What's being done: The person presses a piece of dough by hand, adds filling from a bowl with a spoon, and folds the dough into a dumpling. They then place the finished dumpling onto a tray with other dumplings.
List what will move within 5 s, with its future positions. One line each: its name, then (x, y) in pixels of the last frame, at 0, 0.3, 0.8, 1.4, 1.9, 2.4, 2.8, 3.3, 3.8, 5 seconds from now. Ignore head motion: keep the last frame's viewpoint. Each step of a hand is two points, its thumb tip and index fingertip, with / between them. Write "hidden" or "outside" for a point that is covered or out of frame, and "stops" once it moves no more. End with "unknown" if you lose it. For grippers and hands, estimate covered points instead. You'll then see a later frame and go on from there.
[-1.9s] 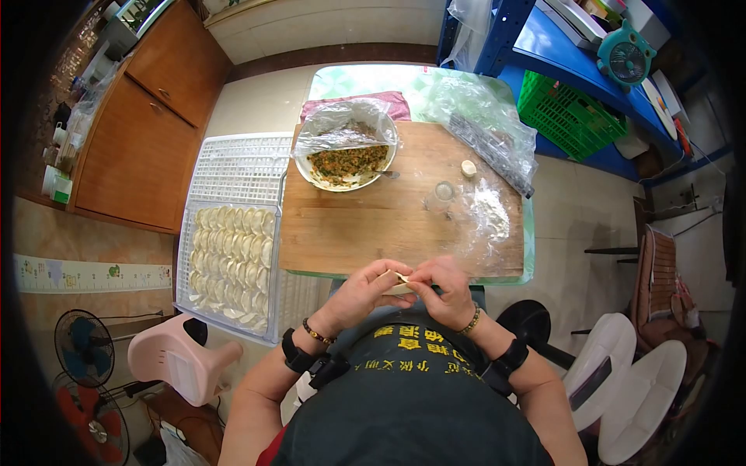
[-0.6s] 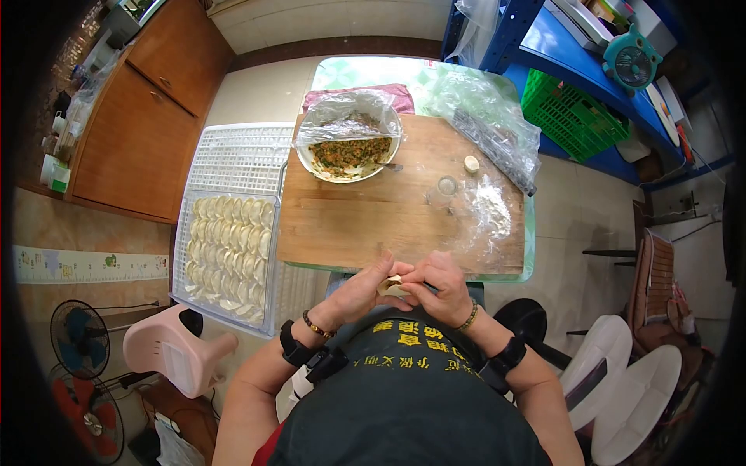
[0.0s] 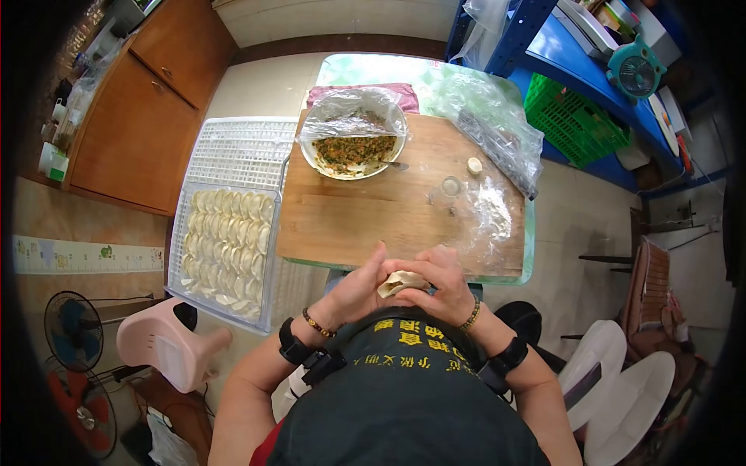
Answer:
folded dumpling: (401, 282) (394, 288) (398, 289) (405, 283) (405, 282) (405, 281) (405, 281) (404, 285) (403, 283) (396, 301)
left hand: (378, 243)/(423, 268) (385, 245)/(423, 271) (387, 245)/(427, 270) (386, 240)/(433, 268) (393, 245)/(436, 269) (387, 240)/(434, 262) (381, 237)/(432, 265) (382, 239)/(435, 270) (377, 242)/(430, 266) (385, 297)/(411, 273)
right hand: (401, 292)/(405, 271) (403, 289)/(406, 281) (401, 291)/(402, 278) (395, 293)/(403, 274) (396, 293)/(401, 282) (392, 294)/(397, 284) (414, 293)/(415, 269) (405, 297)/(405, 269) (412, 291)/(417, 280) (414, 313)/(421, 307)

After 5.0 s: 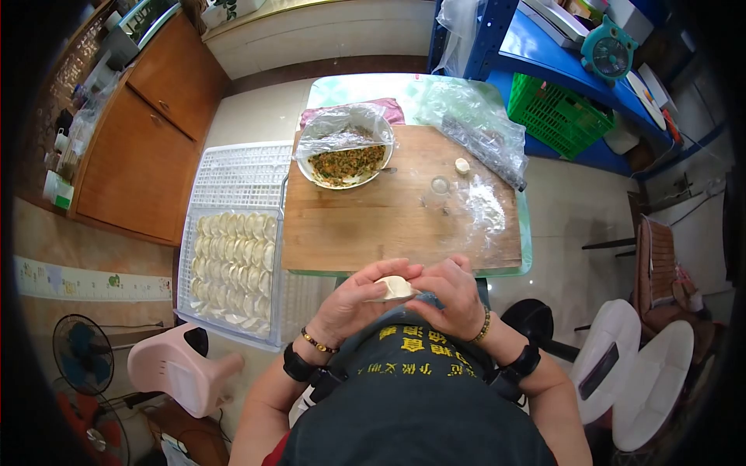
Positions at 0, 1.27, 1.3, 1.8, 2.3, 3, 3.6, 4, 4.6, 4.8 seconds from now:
folded dumpling: (394, 288) (401, 286) (401, 287) (401, 288) (401, 290) (395, 272) (395, 276) (396, 281) (400, 288) (401, 292)
left hand: (383, 283)/(406, 261) (385, 244)/(433, 268) (385, 245)/(434, 269) (388, 245)/(435, 270) (386, 247)/(431, 269) (374, 246)/(407, 254) (386, 268)/(404, 253) (385, 262)/(416, 260) (373, 249)/(424, 270) (376, 248)/(427, 272)
right hand: (413, 298)/(418, 290) (408, 296)/(407, 282) (408, 296)/(406, 283) (403, 293)/(398, 278) (395, 298)/(397, 281) (424, 282)/(432, 255) (420, 288)/(424, 273) (418, 292)/(422, 284) (413, 297)/(412, 290) (411, 297)/(412, 286)

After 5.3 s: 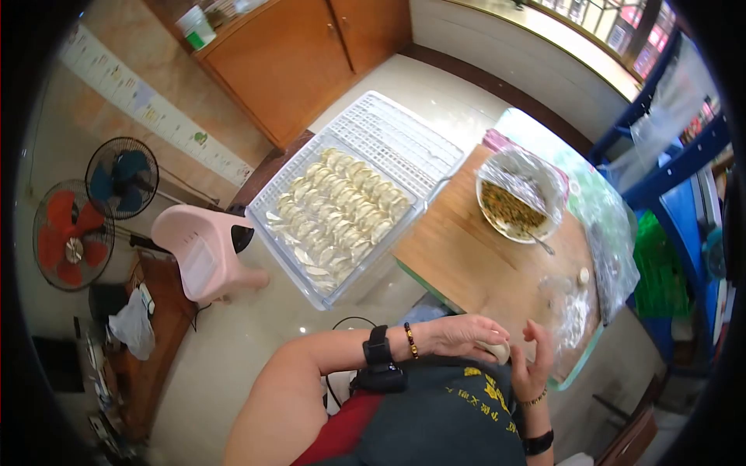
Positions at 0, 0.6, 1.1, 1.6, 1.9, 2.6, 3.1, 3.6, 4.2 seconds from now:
folded dumpling: (495, 351) (322, 224) (323, 209) (322, 210) (321, 210) hidden hidden hidden hidden
small piece of dough: (583, 277) (583, 277) (583, 277) (583, 277) (583, 277) (583, 277) (583, 277) (578, 281) (552, 324)
left hand: (502, 336)/(508, 340) (324, 216)/(327, 217) (327, 207)/(322, 205) (326, 209)/(322, 207) (324, 209)/(322, 207) (319, 211)/(314, 206) (426, 253)/(429, 254) (499, 302)/(500, 300) (537, 332)/(539, 317)
right hand: (515, 346)/(529, 324) (490, 324)/(492, 315) (478, 317)/(480, 308) (476, 316)/(478, 308) (479, 323)/(481, 314) (482, 328)/(485, 321) (567, 317)/(570, 313) (575, 290)/(582, 278) (565, 298)/(590, 271)

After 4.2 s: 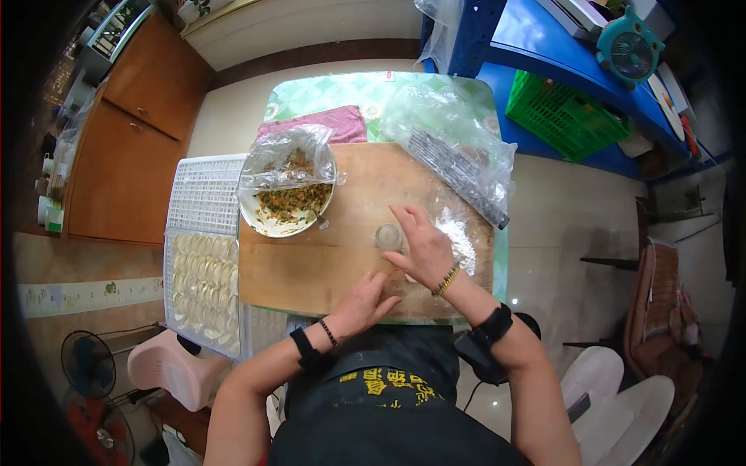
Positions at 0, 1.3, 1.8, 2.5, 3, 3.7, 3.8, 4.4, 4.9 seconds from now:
small piece of dough: (410, 277) (453, 267) (442, 272) (442, 251) (431, 271) (412, 274) (412, 274) (395, 268) (399, 275)
clear glass cup: (389, 239) (483, 300) (482, 296) stops
left hand: (394, 297)/(387, 279) (452, 290)/(453, 277) (439, 279)/(444, 264) (439, 253)/(433, 254) (432, 280)/(431, 263) (413, 285)/(412, 267) (416, 284)/(416, 266) (391, 260)/(387, 257) (400, 281)/(400, 265)
right hand: (390, 252)/(399, 205) (501, 299)/(478, 291) (498, 293)/(477, 290) (497, 293)/(475, 291) (495, 294)/(472, 292) (490, 300)/(473, 292) stops

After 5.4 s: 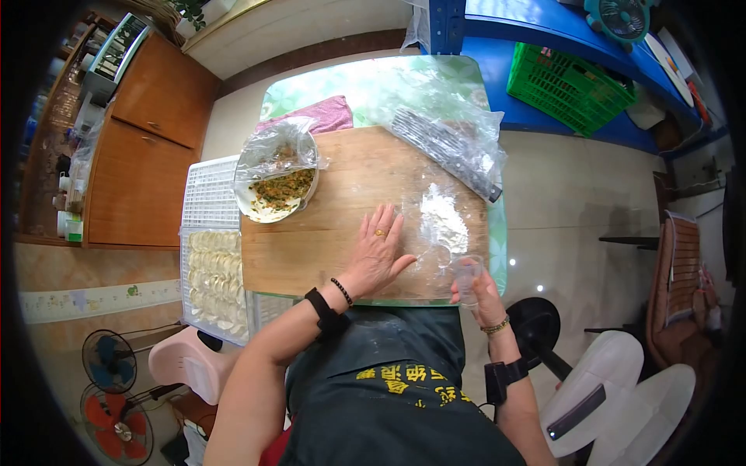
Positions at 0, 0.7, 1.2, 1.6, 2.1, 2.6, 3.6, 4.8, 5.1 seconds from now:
small piece of dough: (382, 255) (382, 257) hidden hidden hidden (384, 254) (358, 255) (357, 264) (378, 260)
clear glass cup: (469, 281) (456, 283) (457, 286) (456, 283) (456, 285) (453, 286) (371, 236) (374, 254) (392, 222)
left hand: (409, 258)/(400, 217) (400, 219)/(377, 188) (401, 219)/(382, 190) unknown
right hand: (477, 278)/(462, 265) (453, 279)/(447, 263) (456, 276)/(450, 260) (456, 277)/(450, 259) (457, 277)/(451, 260) (451, 276)/(453, 253) (358, 249)/(374, 212) (363, 266)/(365, 233) (375, 235)/(396, 199)

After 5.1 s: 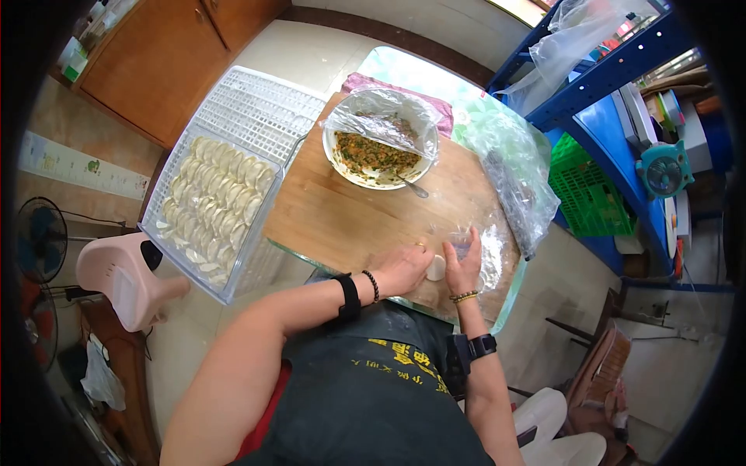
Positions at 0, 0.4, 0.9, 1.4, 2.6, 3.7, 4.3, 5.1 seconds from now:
small piece of dough: (435, 268) (420, 258) (430, 260) (438, 258) (420, 247) (405, 238) (433, 259) (425, 253)
clear glass cup: (462, 242) (437, 255) (457, 253) (466, 239) (436, 241) (415, 237) (463, 239) (446, 253)
left hand: (422, 272)/(427, 259) (408, 265)/(409, 252) (416, 259)/(425, 246) (424, 263)/(430, 245) (406, 303)/(421, 276) (398, 295)/(407, 263) (419, 303)/(432, 273) (411, 314)/(421, 282)
right hand: (442, 245)/(473, 225) (422, 257)/(448, 231) (442, 262)/(464, 236) (449, 242)/(480, 225) (424, 239)/(450, 214) (401, 245)/(418, 214) (454, 253)/(479, 226) (427, 259)/(447, 228)

